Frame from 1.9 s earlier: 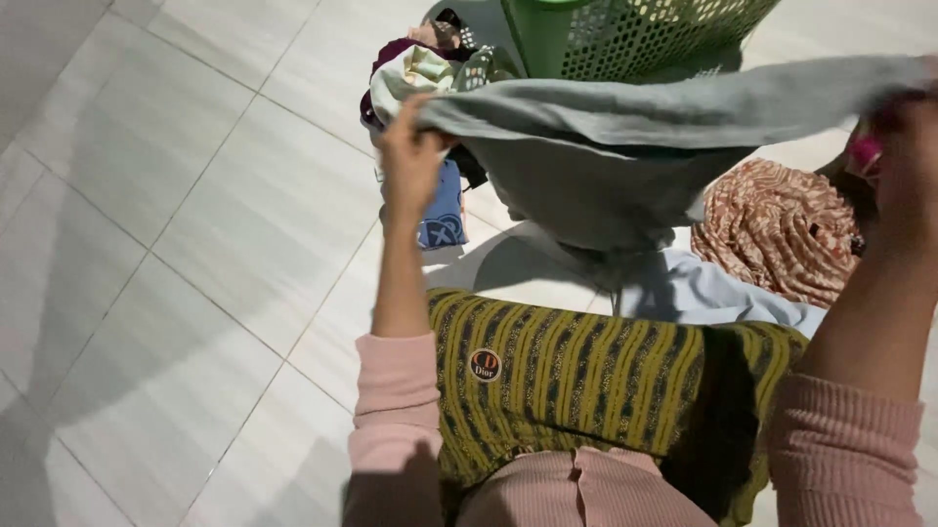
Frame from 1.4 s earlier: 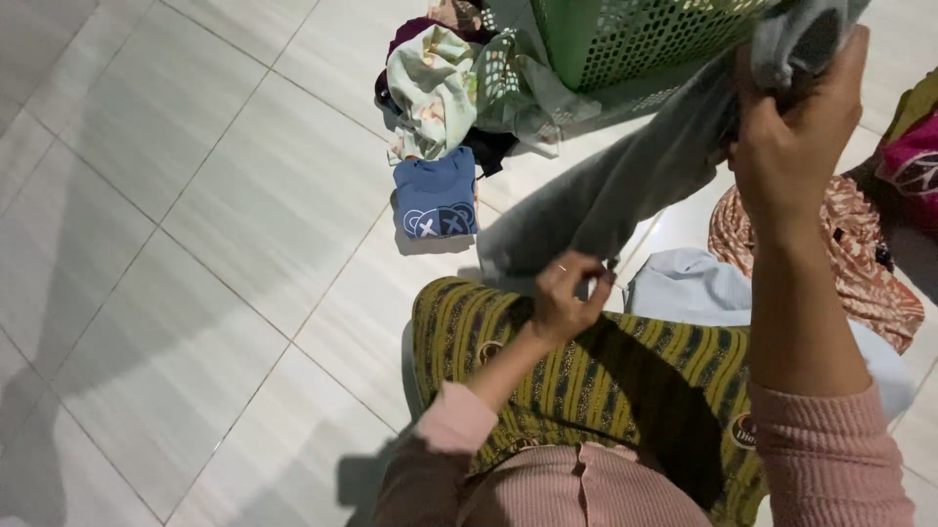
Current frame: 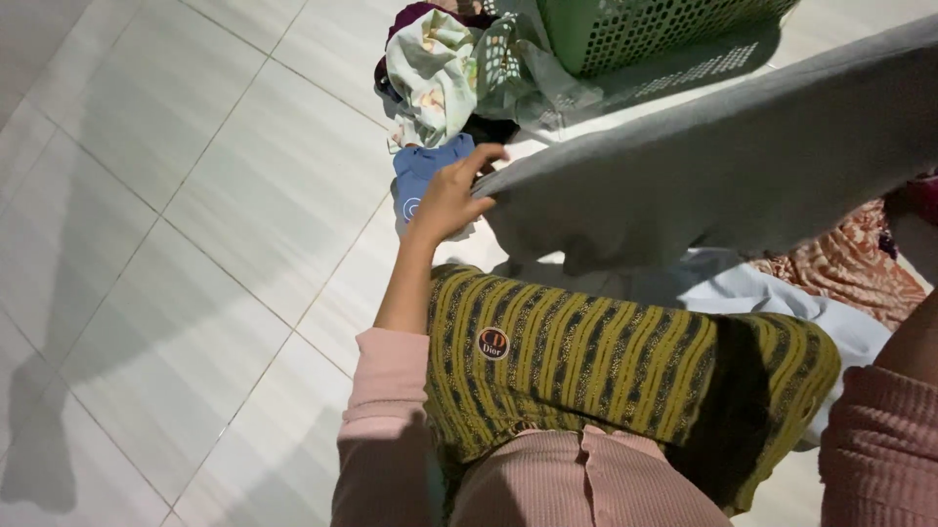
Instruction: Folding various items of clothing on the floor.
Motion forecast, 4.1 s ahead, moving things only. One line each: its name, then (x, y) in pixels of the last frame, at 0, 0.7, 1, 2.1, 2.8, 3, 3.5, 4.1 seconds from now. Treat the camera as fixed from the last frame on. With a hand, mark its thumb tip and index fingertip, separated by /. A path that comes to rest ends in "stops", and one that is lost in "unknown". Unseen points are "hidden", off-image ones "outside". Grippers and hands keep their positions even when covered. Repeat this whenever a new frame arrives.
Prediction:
grey tank top: (703, 176) (680, 174) (627, 297) (606, 334) (632, 301) (650, 256) (676, 106) (653, 189)
left hand: (492, 201)/(502, 149) (342, 179)/(350, 174) (382, 269)/(393, 227) (505, 286)/(482, 284) (489, 202)/(466, 175) (472, 153)/(436, 110) (488, 102)/(483, 77) (463, 253)/(458, 247)

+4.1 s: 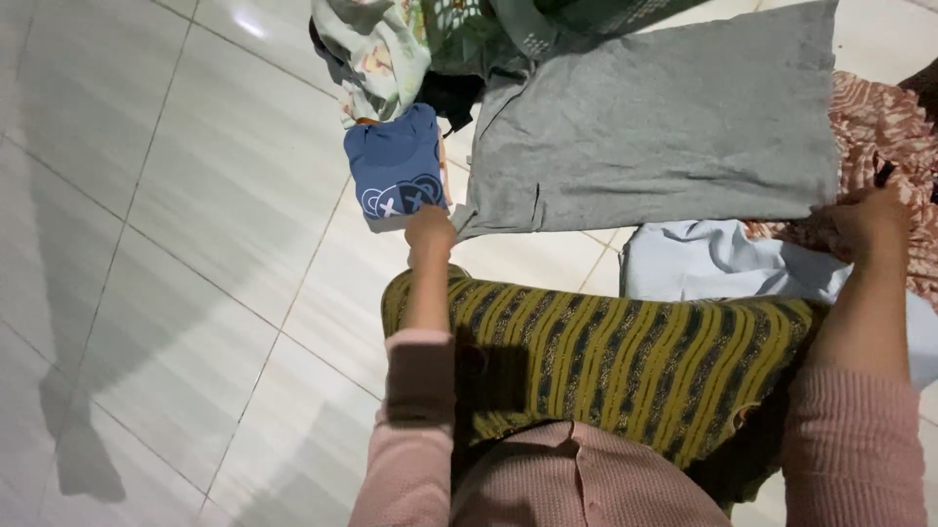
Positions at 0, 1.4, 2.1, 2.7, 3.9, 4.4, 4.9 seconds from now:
grey tank top: (652, 132) (642, 223) (652, 190) (650, 192) (634, 190) (645, 178) (660, 172)
left hand: (447, 234)/(443, 228) (540, 168)/(557, 157) (483, 171)/(497, 132) (537, 195)/(550, 167) (438, 158)/(440, 142) (466, 229)/(459, 208) (473, 226)/(455, 229)
right hand: (811, 213)/(837, 212) (765, 124)/(768, 122) (803, 194)/(806, 174) (818, 174)/(817, 164) unknown

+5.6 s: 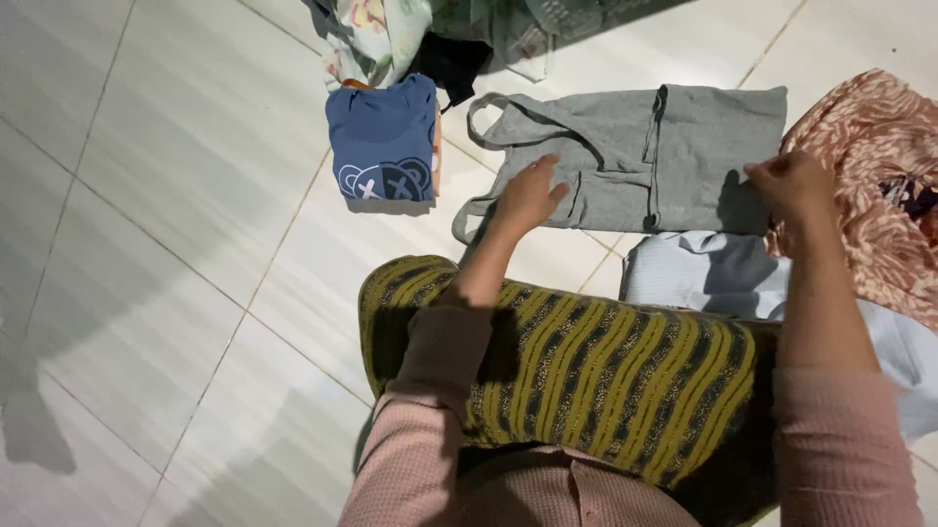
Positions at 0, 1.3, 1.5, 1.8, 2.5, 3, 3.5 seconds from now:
grey tank top: (645, 158) (571, 154) (566, 156) (529, 155) (488, 156) (283, 235) (314, 220)
left hand: (567, 189)/(552, 165) (529, 168)/(498, 142) (533, 169)/(512, 149) (505, 156)/(534, 153) (416, 185)/(431, 174) (273, 276)/(279, 259) (374, 199)/(342, 191)
right hand: (751, 166)/(765, 173) (601, 171)/(639, 150) (596, 170)/(616, 153) (547, 220)/(522, 168) (533, 172)/(544, 136) (309, 229)/(303, 180) (393, 211)/(385, 171)

